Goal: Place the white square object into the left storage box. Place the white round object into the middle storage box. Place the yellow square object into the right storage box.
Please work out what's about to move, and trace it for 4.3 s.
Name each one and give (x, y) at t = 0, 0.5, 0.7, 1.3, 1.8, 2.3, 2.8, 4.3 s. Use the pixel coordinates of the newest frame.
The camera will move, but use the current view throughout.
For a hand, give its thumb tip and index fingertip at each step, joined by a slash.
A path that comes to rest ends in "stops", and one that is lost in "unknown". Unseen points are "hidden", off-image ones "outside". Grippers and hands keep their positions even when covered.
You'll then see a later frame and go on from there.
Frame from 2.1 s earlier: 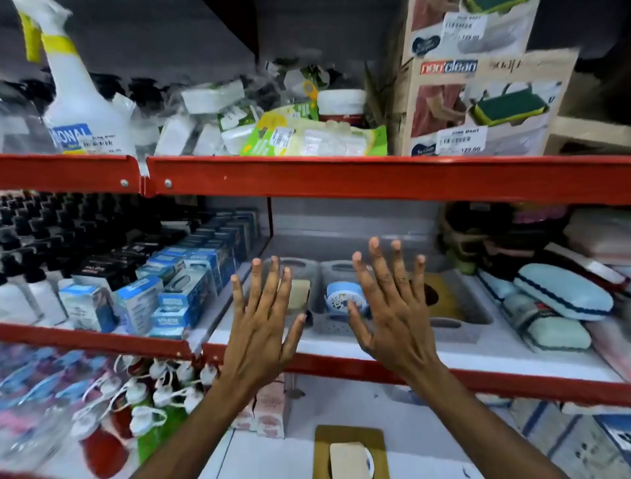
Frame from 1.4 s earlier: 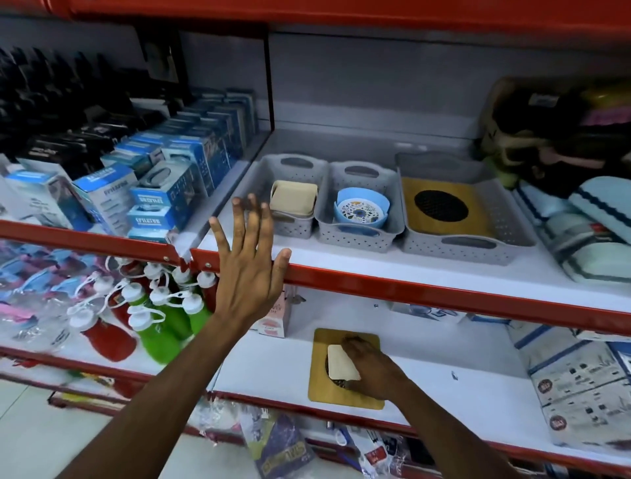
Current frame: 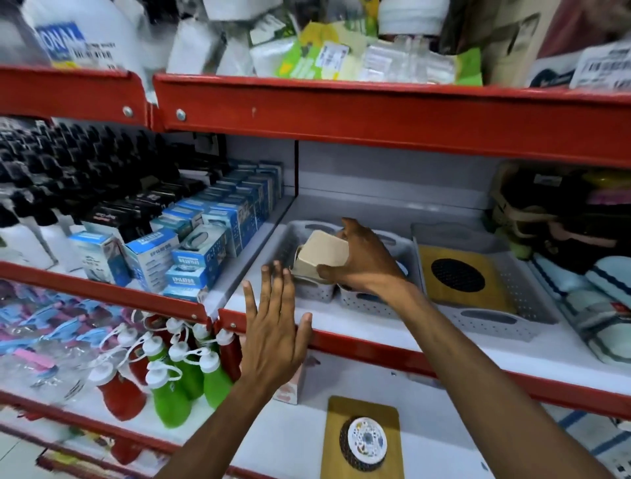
cream-white square lid: (323, 253) (313, 260) stops
white round patterned strainer: (367, 439) (367, 439) (367, 439) (367, 439) (365, 434) (359, 418) (386, 277) (379, 272)
left hand: (306, 312)/(286, 271) (305, 310)/(286, 268) (304, 310)/(287, 268) (305, 310)/(284, 269) (304, 310)/(284, 268) (303, 311)/(284, 270) (304, 312)/(285, 270) (352, 446)/(333, 426)
right hand: (317, 272)/(338, 224) (314, 273)/(320, 245) (314, 265)/(324, 223) (366, 433)/(343, 406) (357, 454)/(365, 408) (355, 449)/(358, 390) (369, 295)/(396, 252) (401, 458)/(401, 438)

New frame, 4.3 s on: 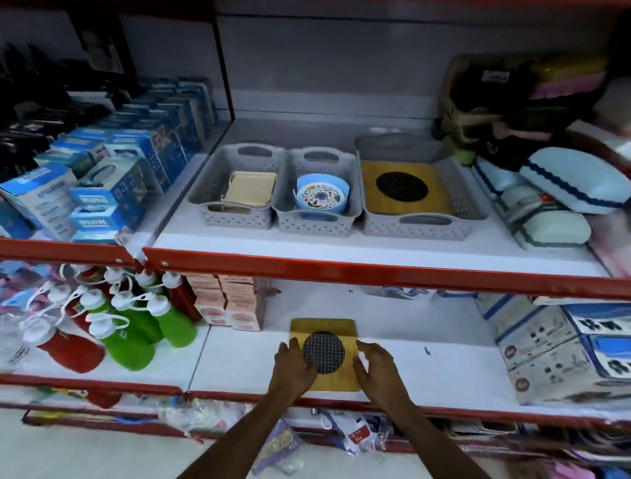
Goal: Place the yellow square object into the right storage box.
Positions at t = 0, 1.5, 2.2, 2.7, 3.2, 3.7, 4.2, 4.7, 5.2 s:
yellow square mat with black mesh center: (323, 354) (410, 186) (414, 174) (408, 174) (406, 183) stops
left hand: (312, 357)/(295, 344) (358, 199)/(356, 177) (391, 185)/(385, 183) (394, 176)/(385, 182) (391, 187)/(385, 189) (406, 194)/(398, 203) (328, 176)/(324, 191) (297, 188)/(306, 197) (226, 182)/(232, 204)
right hand: (355, 359)/(356, 344) (483, 195)/(483, 179) (459, 170)/(453, 179) (435, 166)/(445, 169) (429, 172)/(453, 179) (435, 201)/(437, 209) (378, 190)/(351, 180) (335, 193)/(331, 203) (251, 186)/(260, 200)

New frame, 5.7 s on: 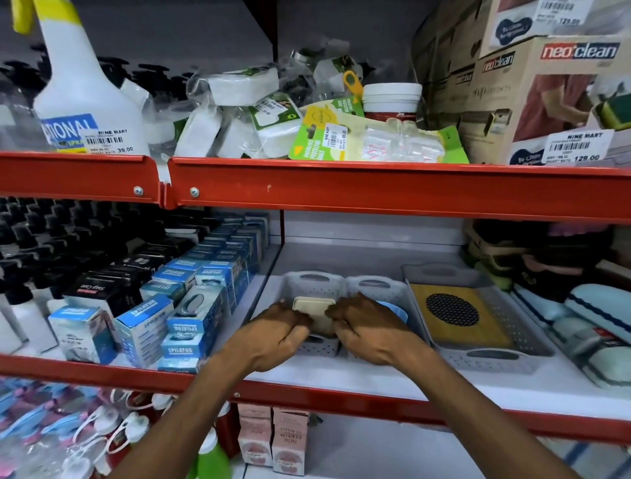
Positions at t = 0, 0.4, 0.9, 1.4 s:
cream-white square lid: (314, 312) (314, 316) (314, 343) (318, 347)
white round patterned strainer: (386, 325) (381, 325) (388, 353) (396, 359)
small gray perforated basket: (305, 311) (307, 313) (303, 333) (302, 335)
small gray perforated basket: (383, 314) (381, 319) (387, 343) (391, 348)
left hand: (306, 325)/(301, 336) (317, 345)/(326, 338) (315, 373)/(323, 379) (321, 370)/(327, 385)
right hand: (332, 319)/(330, 329) (376, 353)/(362, 343) (379, 392)/(362, 375) (462, 357)/(465, 360)

